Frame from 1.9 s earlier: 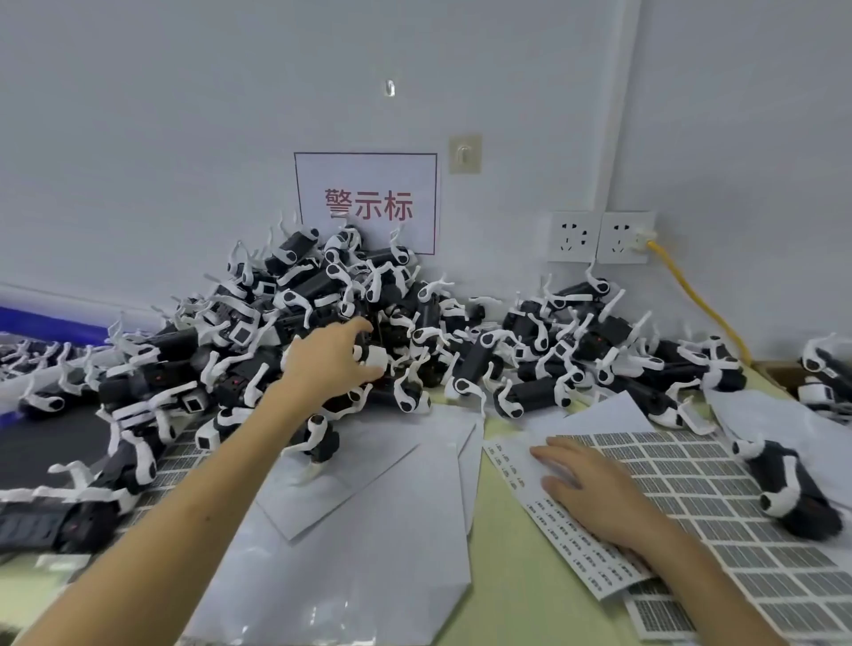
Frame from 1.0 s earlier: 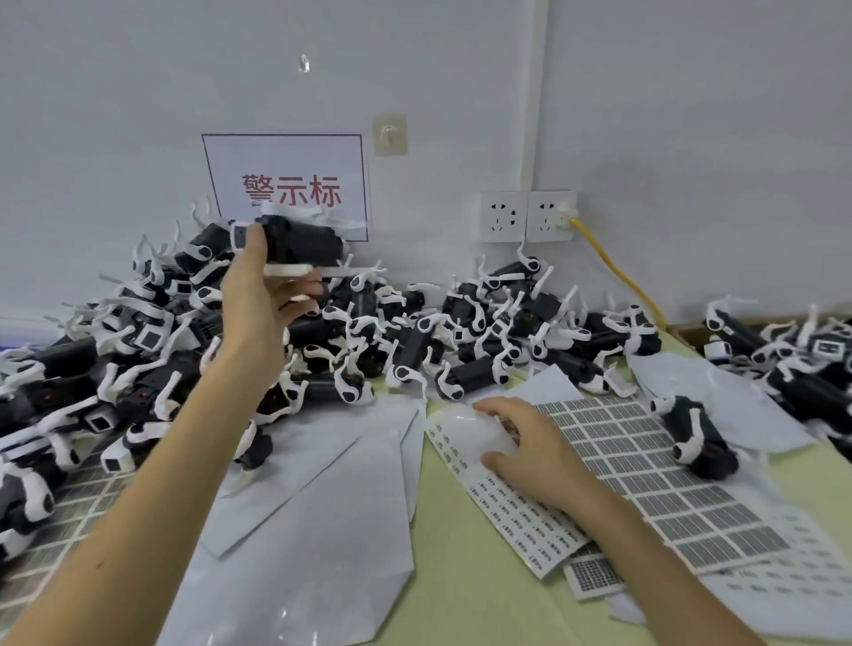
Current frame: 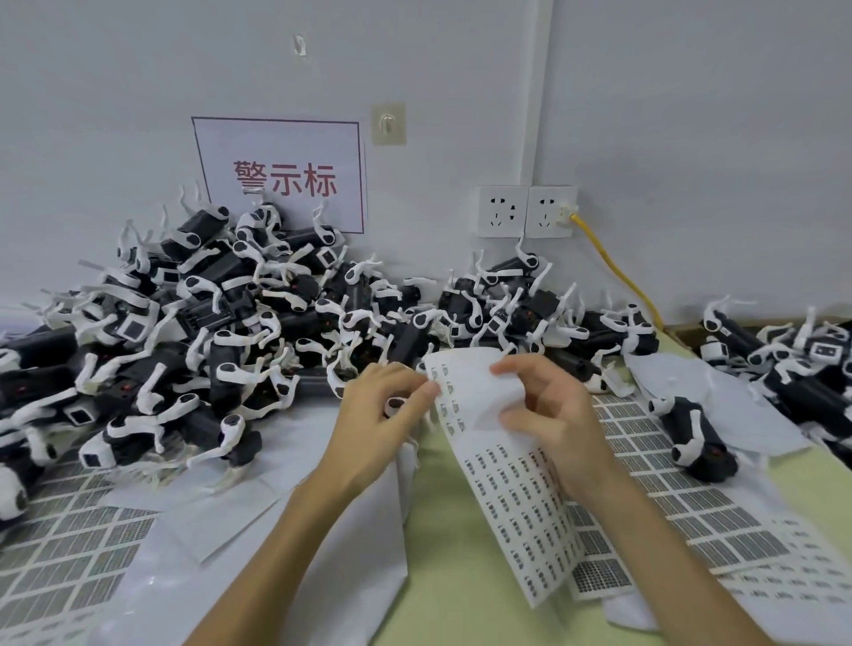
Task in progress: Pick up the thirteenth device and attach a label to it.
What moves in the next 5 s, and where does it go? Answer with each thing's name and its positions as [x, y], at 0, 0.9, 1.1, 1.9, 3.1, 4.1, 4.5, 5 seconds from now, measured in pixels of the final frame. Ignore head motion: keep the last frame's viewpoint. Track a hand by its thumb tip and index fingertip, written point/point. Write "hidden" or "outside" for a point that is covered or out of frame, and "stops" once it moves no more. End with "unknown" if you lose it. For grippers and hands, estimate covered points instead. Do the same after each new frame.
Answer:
black and white robot dog device: [398, 398] [407, 392] [407, 392] hidden hidden [400, 370] [335, 349] [441, 408]
glossy white sheet of small labels: [503, 469] [521, 518] [520, 514] [514, 507] [514, 507] [499, 502] [513, 516] [513, 516]
small white label sticker: hidden [455, 409] [457, 411] [469, 404] [468, 401] hidden hidden [482, 392]
left hand: [434, 382]/[439, 407] [469, 426]/[483, 414] [469, 430]/[480, 421] [466, 413]/[467, 393] [449, 409]/[473, 403] [404, 399]/[393, 360] [337, 368]/[349, 340] [456, 423]/[436, 352]
right hand: [504, 419]/[494, 373] [466, 412]/[461, 399] [467, 413]/[465, 407] [479, 413]/[472, 402] [473, 401]/[476, 408] [450, 437]/[463, 415] [455, 445]/[452, 427] [487, 394]/[483, 394]

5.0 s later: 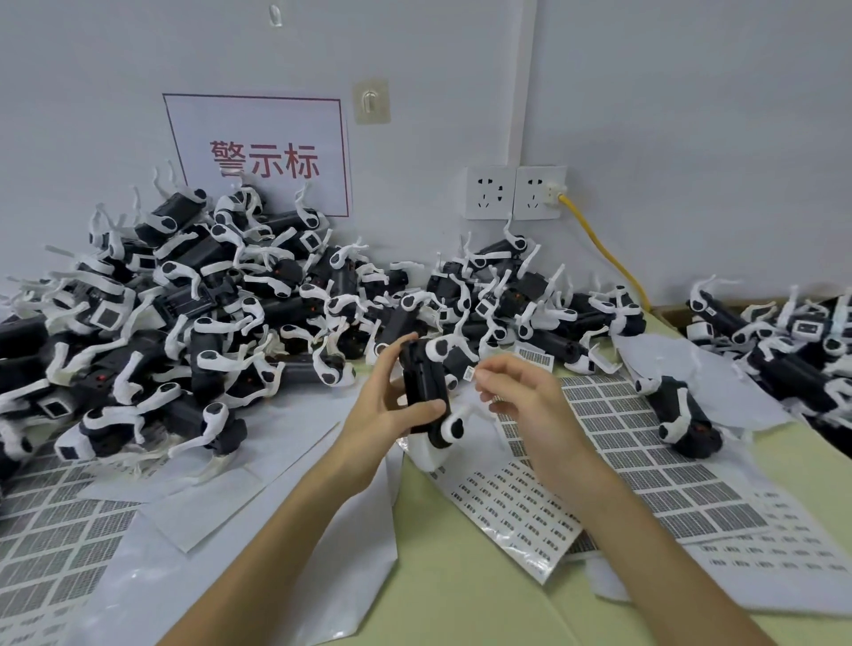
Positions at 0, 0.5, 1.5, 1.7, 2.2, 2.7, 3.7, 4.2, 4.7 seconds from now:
black and white robot dog device: [429, 392] [441, 397] [445, 399] [445, 400] [445, 399] [444, 397] [444, 408] [415, 394] [506, 329]
small white label sticker: [470, 374] [462, 384] [463, 383] [464, 384] [465, 383] [463, 380] [458, 388] [437, 370] hidden
left hand: [443, 406]/[423, 335] [459, 414]/[436, 340] [468, 419]/[444, 338] [469, 420]/[443, 340] [471, 421]/[444, 342] [462, 417]/[441, 338] [451, 419]/[447, 341] [424, 385]/[455, 392] [394, 366]/[428, 380]
right hand: [475, 376]/[471, 376] [467, 378]/[453, 386] [467, 377]/[454, 383] [466, 377]/[454, 381] [467, 376]/[455, 382] [465, 375]/[464, 389] [456, 389]/[472, 410] [491, 384]/[478, 343] [543, 335]/[531, 334]

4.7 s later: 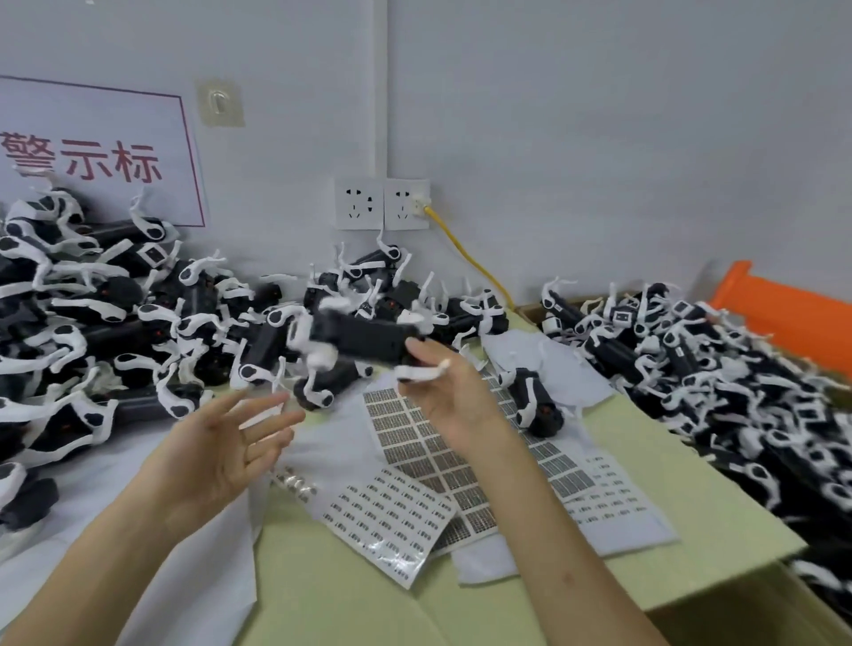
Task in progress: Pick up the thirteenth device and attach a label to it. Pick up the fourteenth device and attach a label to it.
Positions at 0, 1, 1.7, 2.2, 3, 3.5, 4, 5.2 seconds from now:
black and white robot dog device: [19, 498] [19, 498] outside [191, 364] [356, 362] [307, 388] [205, 400] [266, 409]
glossy white sheet of small labels: [369, 503] [369, 503] [369, 503] [369, 503] [369, 503] [369, 503] [369, 503] [372, 473]
left hand: [254, 389]/[295, 399] [217, 385]/[231, 369] [31, 447]/outside [139, 352]/[165, 349] [306, 383]/[326, 387] [296, 375]/[321, 381] [220, 363]/[249, 378] [272, 430]/[312, 386]
right hand: [403, 342]/[394, 342] [325, 465]/[328, 419] [325, 464]/[325, 420] [325, 411]/[312, 402] [354, 374]/[353, 336] [329, 392]/[310, 367] [334, 454]/[324, 411] [330, 405]/[329, 380]

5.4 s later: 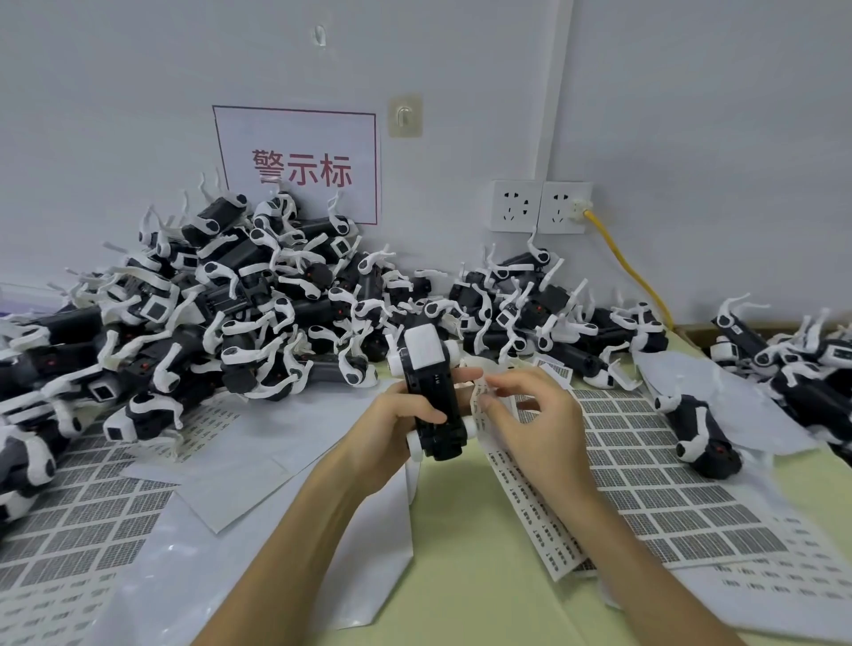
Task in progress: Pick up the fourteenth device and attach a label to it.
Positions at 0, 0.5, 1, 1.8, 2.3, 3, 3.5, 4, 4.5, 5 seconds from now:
black and white robot dog device: [431, 392] [437, 399] [438, 401] [442, 403] [425, 389] [440, 397] [437, 393] [451, 395] [433, 368] [496, 357]
glossy white sheet of small labels: [524, 473] [527, 480] [526, 482] [530, 480] [504, 460] [510, 472] stops
left hand: [440, 417]/[476, 376] [442, 428]/[481, 384] [448, 433]/[483, 385] [449, 431]/[489, 385] [438, 414]/[460, 378] [446, 421]/[475, 392] [445, 418]/[476, 389] [468, 420]/[486, 382] [437, 361]/[474, 358] [403, 353]/[415, 365]
right hand: [483, 396]/[485, 381] [479, 402]/[492, 396] [482, 403]/[494, 402] [487, 400]/[487, 395] [490, 399]/[493, 396] [496, 391]/[500, 366] [490, 391]/[490, 389] [484, 399]/[489, 406] [451, 416]/[489, 352] [536, 352]/[568, 332]

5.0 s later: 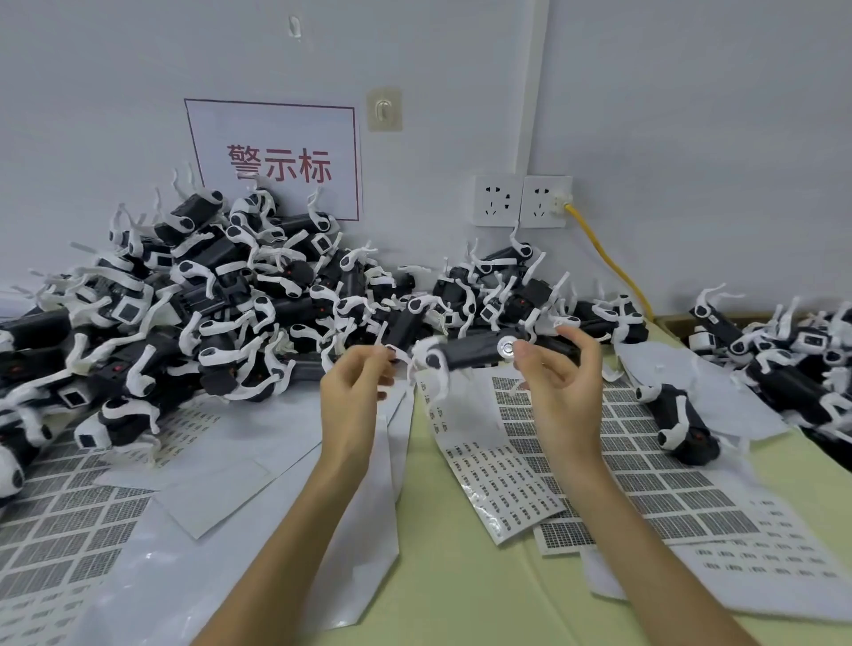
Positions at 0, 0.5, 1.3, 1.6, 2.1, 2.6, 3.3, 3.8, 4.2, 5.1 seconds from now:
black and white robot dog device: [479, 352] [468, 400] [452, 390] [452, 390] [451, 390] [450, 392] [461, 393] [465, 399] [456, 383] [694, 244]
left hand: [386, 350]/[399, 361] [469, 410]/[479, 391] [467, 399]/[455, 371] [467, 403]/[454, 372] [477, 406]/[454, 375] [477, 408]/[451, 375] [474, 397]/[470, 373] [471, 398]/[483, 379] [455, 370]/[470, 386] [369, 363]/[407, 373]
right hand: [517, 345]/[550, 324] [511, 344]/[513, 335] [473, 378]/[468, 384] [473, 377]/[469, 383] [472, 378]/[471, 386] [471, 379]/[470, 386] [471, 369]/[476, 398] [480, 377]/[490, 403] [492, 368]/[486, 389] [679, 317]/[643, 307]

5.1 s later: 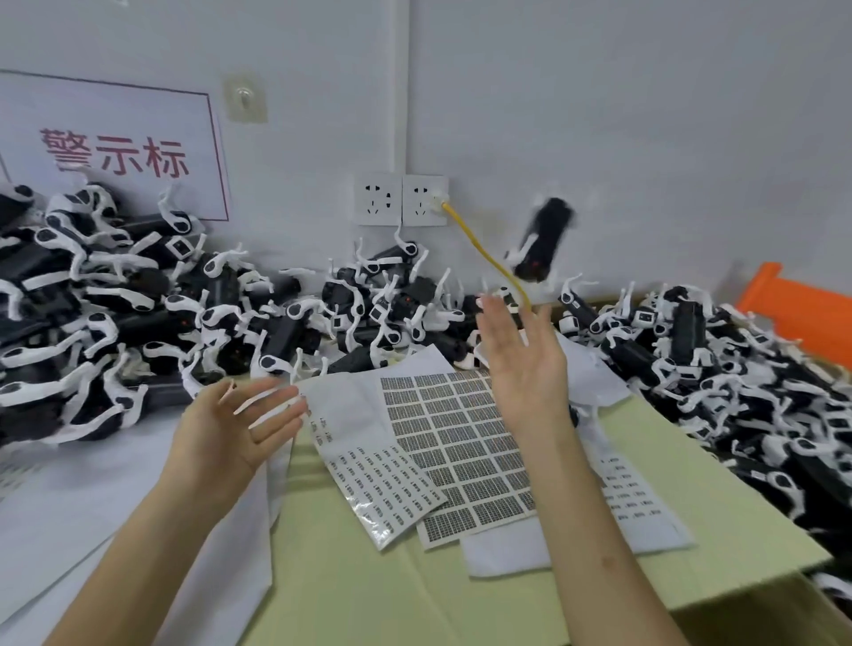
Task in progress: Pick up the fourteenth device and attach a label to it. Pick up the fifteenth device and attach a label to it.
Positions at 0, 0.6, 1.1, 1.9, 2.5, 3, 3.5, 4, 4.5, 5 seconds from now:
black and white robot dog device: [162, 394] [162, 394] [177, 384] [259, 309] [347, 328] [295, 365] [252, 390] [277, 389] [279, 387] [290, 399]
glossy white sheet of small labels: [365, 461] [365, 465] [360, 465] [360, 465] [360, 465] [360, 465] [360, 465] [374, 460] [379, 460] [389, 464]
left hand: [237, 379]/[282, 386] [292, 387]/[310, 390] [209, 390]/[186, 378] [210, 312]/[219, 311] [297, 352]/[335, 369] [331, 370]/[346, 384] [297, 395]/[298, 407] [315, 397]/[336, 393] [315, 408]/[335, 390] [326, 429]/[352, 385]
right hand: [534, 306]/[508, 299] [360, 443]/[358, 402] [359, 442]/[357, 399] [350, 400]/[361, 350] [359, 370]/[380, 318] [326, 405]/[319, 358] [349, 410]/[341, 388] [343, 395]/[341, 385] [352, 394]/[351, 377] [354, 399]/[361, 397]

